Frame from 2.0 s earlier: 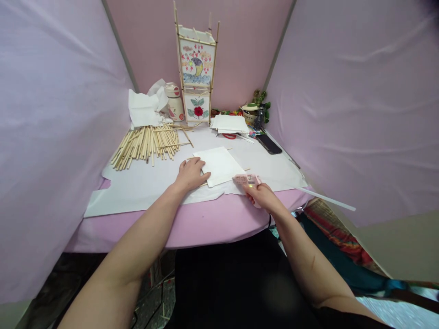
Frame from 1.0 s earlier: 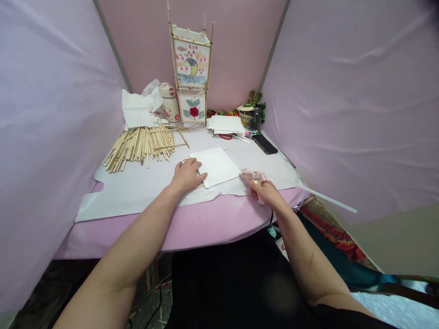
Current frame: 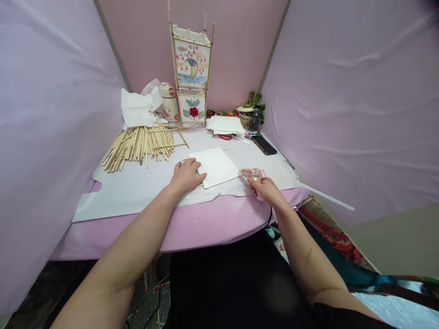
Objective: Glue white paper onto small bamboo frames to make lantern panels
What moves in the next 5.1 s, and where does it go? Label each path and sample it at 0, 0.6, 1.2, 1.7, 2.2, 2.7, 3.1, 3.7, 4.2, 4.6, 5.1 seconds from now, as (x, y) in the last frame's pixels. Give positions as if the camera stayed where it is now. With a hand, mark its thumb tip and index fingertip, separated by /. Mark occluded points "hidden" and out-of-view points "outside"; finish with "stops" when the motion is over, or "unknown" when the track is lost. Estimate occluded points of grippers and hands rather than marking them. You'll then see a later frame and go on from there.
pink hot glue gun: (254, 175) (250, 174) (257, 171) (262, 161) (260, 163) stops
right hand: (248, 178)/(252, 189) (244, 179)/(250, 190) (251, 175)/(254, 182) (266, 158)/(262, 163) (263, 168)/(261, 170) (227, 196)/(225, 182) (217, 197)/(216, 182) (215, 191)/(216, 178) (215, 192)/(215, 180) (210, 197)/(207, 187) (207, 197)/(205, 185)

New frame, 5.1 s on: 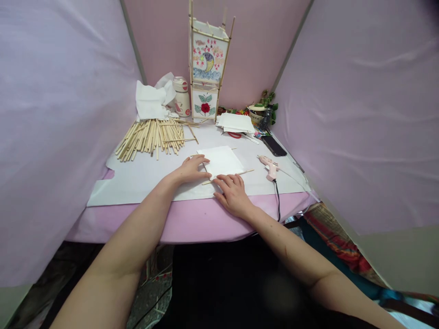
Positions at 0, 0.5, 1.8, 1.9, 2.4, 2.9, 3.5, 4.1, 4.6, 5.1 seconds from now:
left hand: (211, 175)/(210, 162) (208, 175)/(209, 162) (210, 178)/(210, 164) (210, 177)/(210, 163) (238, 196)/(242, 183) (238, 198)/(239, 181) (231, 203)/(229, 181) (208, 185)/(215, 182) (199, 176)/(204, 167) (204, 181)/(210, 179)
right hand: (215, 193)/(213, 181) (214, 193)/(212, 180) (224, 187)/(220, 178) (229, 184)/(224, 176) (248, 184)/(238, 176) (243, 184)/(235, 175) (242, 186)/(236, 175) (242, 184)/(240, 174) (246, 183)/(244, 173) (226, 188)/(220, 180)

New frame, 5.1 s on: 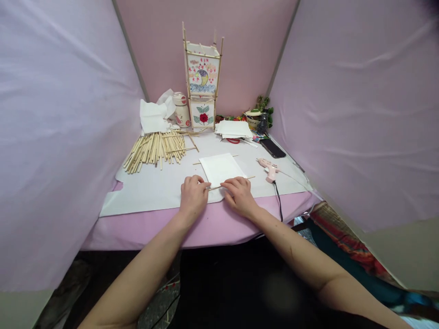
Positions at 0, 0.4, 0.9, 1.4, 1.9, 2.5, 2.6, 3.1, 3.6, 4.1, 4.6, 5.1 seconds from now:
pink hot glue gun: (270, 169) (270, 169) (270, 169) (270, 169) (270, 169) (270, 169) (270, 169) (270, 169) (270, 169) (270, 167) (271, 161) (251, 173)
left hand: (205, 187)/(211, 185) (207, 188)/(212, 186) (210, 189)/(212, 190) (221, 194)/(227, 185) (230, 205)/(230, 187) (215, 190)/(217, 184) (214, 189)/(215, 184) (222, 193)/(223, 179) (209, 183)/(202, 173) (214, 176)/(207, 165) (208, 175)/(206, 166) (214, 184)/(210, 167)
right hand: (226, 192)/(220, 185) (217, 193)/(213, 188) (217, 194)/(213, 188) (246, 183)/(240, 177) (241, 189)/(235, 182) (248, 185)/(241, 174) (249, 184)/(244, 174) (239, 190)/(236, 185) (240, 195)/(236, 187) (265, 172)/(275, 176) (265, 174)/(264, 173) (247, 183)/(240, 178)

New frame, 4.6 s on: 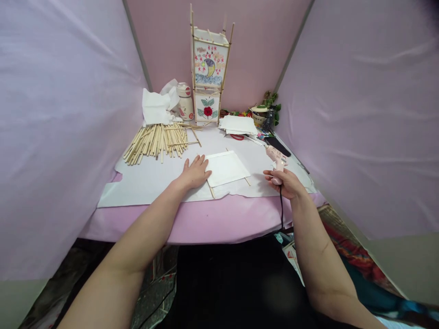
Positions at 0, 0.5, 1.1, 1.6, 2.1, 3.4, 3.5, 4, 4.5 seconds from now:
pink hot glue gun: (277, 160) (256, 172) (233, 179) (228, 181) (228, 181) (237, 181) (238, 181) (247, 179) (253, 177)
left hand: (210, 171)/(208, 161) (215, 180)/(212, 163) (208, 166)/(207, 159) (210, 170)/(208, 160) (210, 170)/(208, 160) unknown
right hand: (270, 173)/(269, 172) (251, 182)/(244, 176) (229, 187)/(232, 196) (225, 189)/(231, 200) (225, 189)/(231, 200) (234, 188)/(240, 200) (235, 188)/(241, 200) (243, 185)/(247, 198) (250, 184)/(253, 197)

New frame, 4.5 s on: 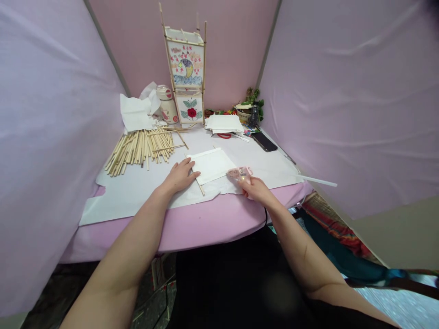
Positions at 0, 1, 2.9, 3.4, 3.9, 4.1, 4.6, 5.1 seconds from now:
pink hot glue gun: (241, 175) (249, 173) (262, 163) stops
right hand: (239, 181)/(244, 194) (246, 178)/(250, 190) (267, 163)/(271, 170) (227, 186)/(228, 181) (216, 188)/(218, 174) (214, 187)/(218, 172) (206, 185)/(218, 168) (209, 190)/(215, 176)

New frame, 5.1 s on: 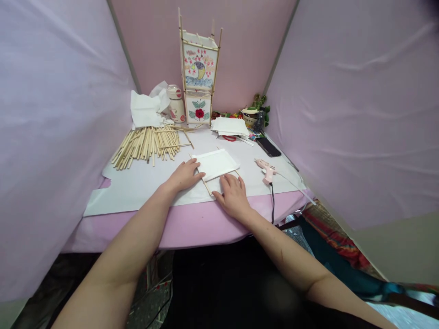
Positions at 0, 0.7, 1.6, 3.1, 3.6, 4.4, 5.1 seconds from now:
left hand: (204, 174)/(202, 165) (203, 171)/(202, 166) (205, 176)/(201, 165) (206, 177)/(202, 165) (204, 175)/(202, 165) (201, 170)/(201, 160) (220, 191)/(217, 178)
right hand: (213, 191)/(219, 177) (205, 191)/(209, 178) (234, 177)/(233, 170) (216, 185)/(214, 175) (207, 187)/(205, 179) (209, 186)/(208, 173) (231, 177)/(228, 172)

